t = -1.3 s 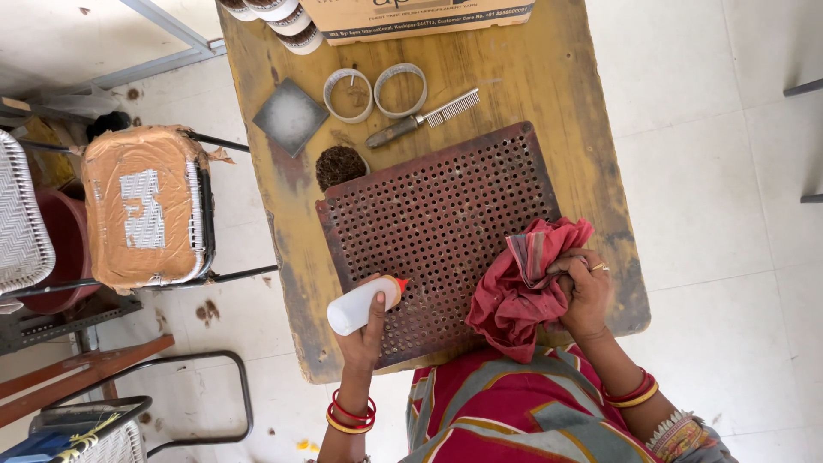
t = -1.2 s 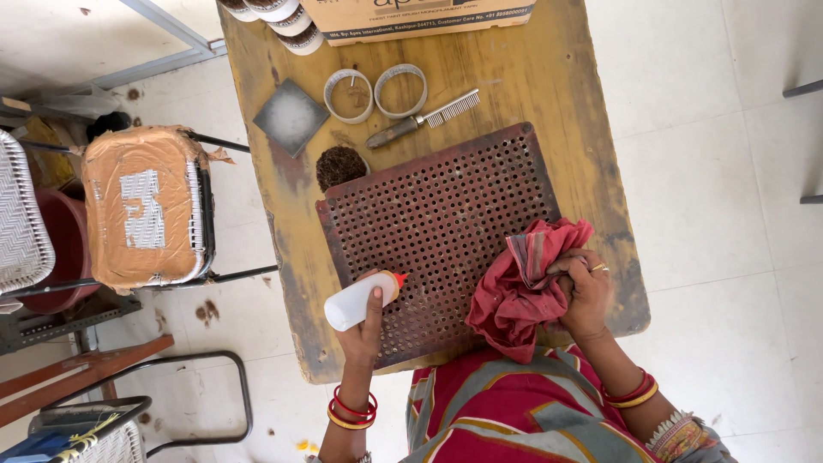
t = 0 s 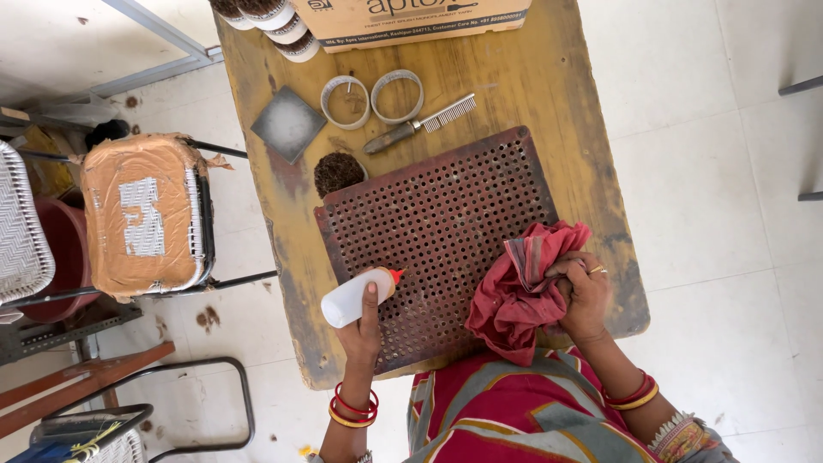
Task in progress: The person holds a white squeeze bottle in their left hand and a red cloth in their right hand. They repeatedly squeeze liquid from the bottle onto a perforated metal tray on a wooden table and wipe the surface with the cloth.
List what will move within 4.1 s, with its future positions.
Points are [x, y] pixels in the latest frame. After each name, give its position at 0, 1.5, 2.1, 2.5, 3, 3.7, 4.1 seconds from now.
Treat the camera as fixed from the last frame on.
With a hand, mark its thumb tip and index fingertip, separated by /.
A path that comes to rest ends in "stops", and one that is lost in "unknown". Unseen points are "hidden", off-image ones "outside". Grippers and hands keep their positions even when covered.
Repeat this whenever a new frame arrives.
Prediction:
white squeeze bottle with red cap: [358, 296] [358, 278] [356, 268] [359, 269] [353, 265] [355, 268] [360, 266]
left hand: [370, 286]/[369, 273] [372, 268]/[368, 260] [370, 259]/[367, 252] [371, 259]/[369, 252] [364, 253]/[364, 246] [368, 258]/[367, 252] [375, 258]/[370, 255]

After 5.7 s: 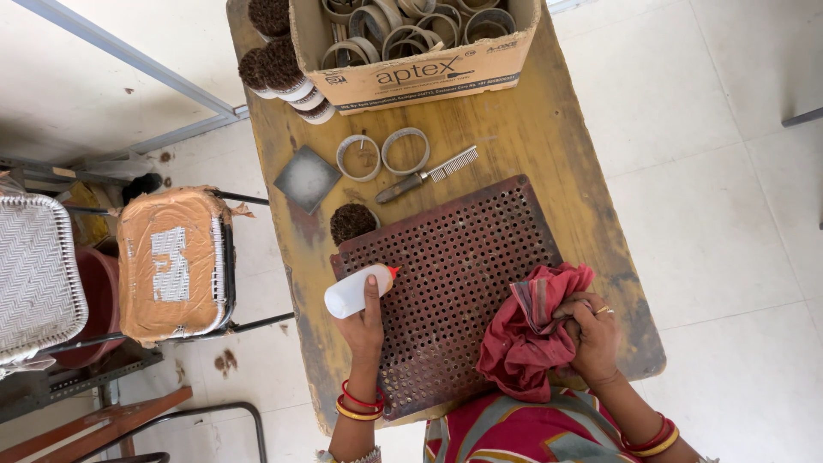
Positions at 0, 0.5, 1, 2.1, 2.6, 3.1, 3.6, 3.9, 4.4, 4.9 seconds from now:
white squeeze bottle with red cap: [359, 291] [358, 284] [354, 277] [353, 269] [352, 263] [355, 263] [346, 267] [349, 267] [344, 260] [338, 270]
crumpled red cloth: [531, 332] [533, 330] [533, 330] [535, 330] [535, 331] [535, 332] [533, 332] [533, 335] [541, 346] [537, 338]
left hand: [371, 280]/[368, 276] [368, 275]/[365, 268] [365, 266]/[364, 262] [363, 257]/[360, 253] [360, 251]/[360, 247] [364, 251]/[363, 247] [354, 256]/[351, 253] [357, 255]/[355, 252] [357, 247]/[352, 238] [349, 256]/[349, 245]
right hand: [572, 323]/[560, 313] [574, 322]/[563, 313] [574, 321]/[563, 313] [573, 322]/[562, 313] [573, 323]/[562, 313] [574, 323]/[564, 313] [574, 321]/[562, 313] [573, 326]/[563, 318] [582, 342]/[574, 330] [581, 330]/[572, 320]

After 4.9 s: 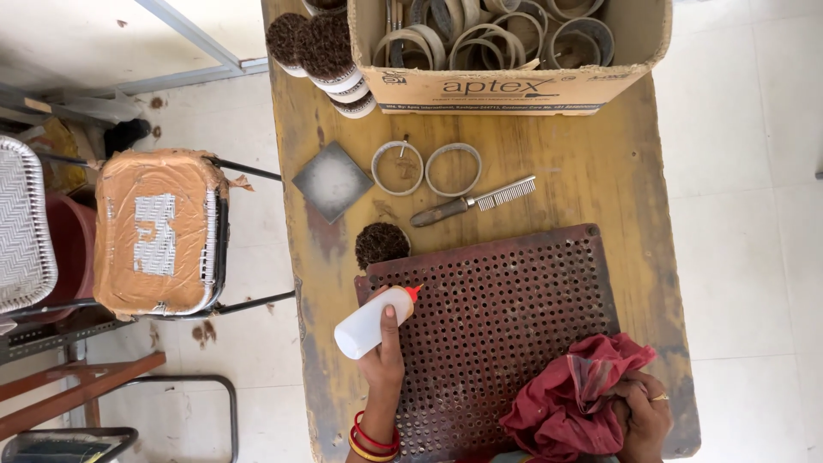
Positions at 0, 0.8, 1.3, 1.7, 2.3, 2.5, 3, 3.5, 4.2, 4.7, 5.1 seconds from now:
white squeeze bottle with red cap: [374, 322] [369, 320] [371, 328] [376, 332] [376, 341] [379, 347] [374, 353] [376, 360] [377, 367] [384, 373] [380, 378]
left hand: [389, 308]/[386, 292] [381, 310]/[381, 294] [382, 318]/[382, 304] [388, 321]/[385, 306] [389, 333]/[385, 317] [393, 335]/[386, 318] [385, 342]/[384, 331] [388, 352]/[385, 338] [388, 357]/[386, 345] [396, 363]/[390, 346] [392, 369]/[390, 355]

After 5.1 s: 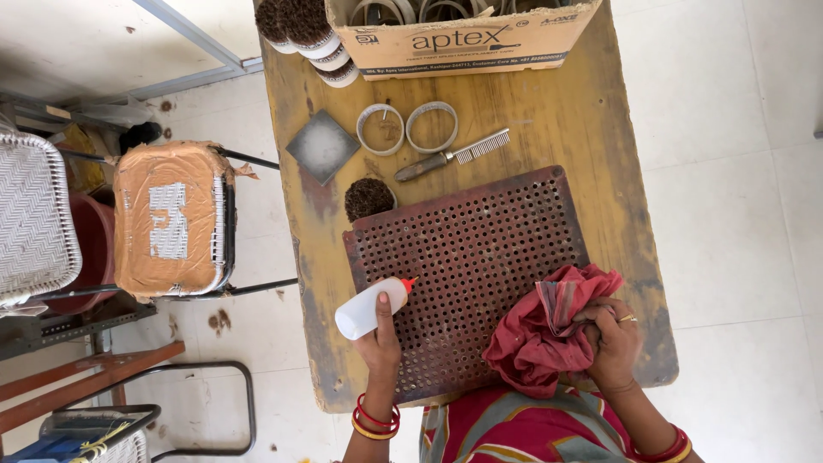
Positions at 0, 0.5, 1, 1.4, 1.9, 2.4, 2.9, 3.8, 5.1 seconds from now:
white squeeze bottle with red cap: [372, 307] [369, 313] [376, 319] [376, 324] [380, 324] [377, 330] [379, 338] [381, 342] [386, 353]
left hand: [383, 297]/[381, 289] [380, 303]/[381, 289] [390, 306]/[387, 294] [390, 312]/[387, 298] [392, 313]/[388, 299] [389, 321]/[388, 310] [391, 327]/[390, 311] [392, 334]/[391, 318] [401, 342]/[396, 327]

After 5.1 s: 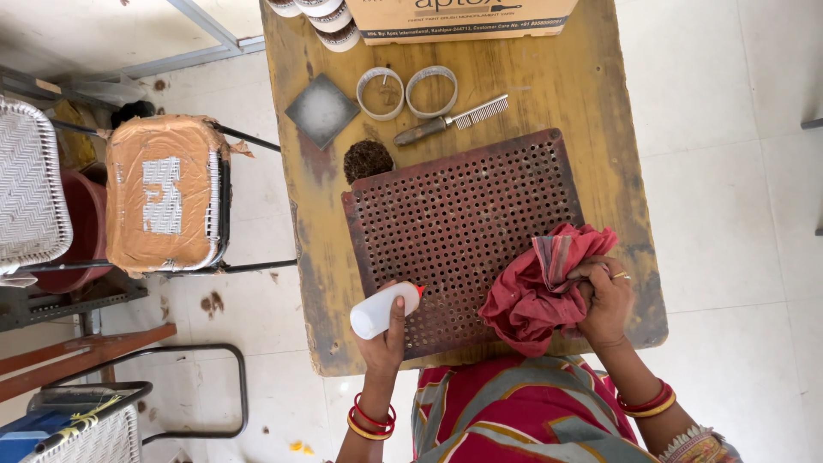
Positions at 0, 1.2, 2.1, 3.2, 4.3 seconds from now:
left hand: [399, 299]/[394, 286] [385, 309]/[383, 295] [383, 304]/[381, 291] [384, 299]/[382, 284] [384, 296]/[383, 283]

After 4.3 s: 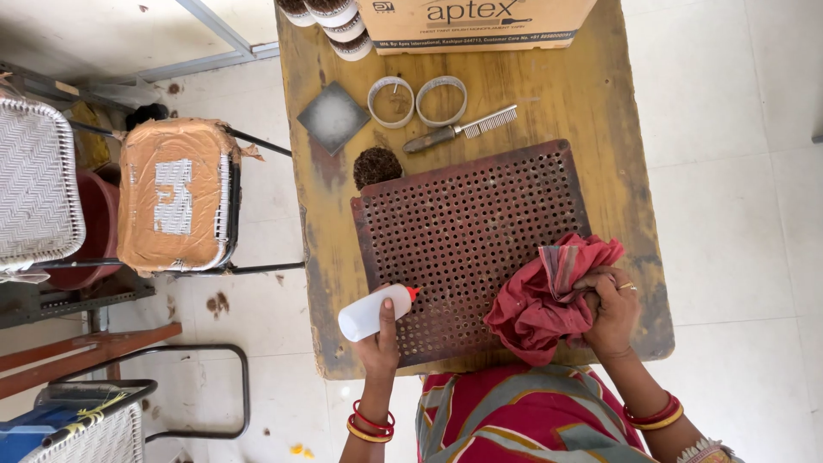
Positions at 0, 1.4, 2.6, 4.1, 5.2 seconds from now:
white squeeze bottle with red cap: [375, 311] [394, 334] [369, 308] [372, 290] [366, 272]
crumpled red cloth: [548, 298] [506, 319] [506, 313] stops
left hand: [388, 302]/[386, 289] [401, 329]/[414, 315] [383, 297]/[380, 284] [384, 280]/[381, 268] [379, 263]/[376, 252]
right hand: [589, 292]/[580, 285] [529, 329]/[526, 308] [536, 315]/[530, 298] stops

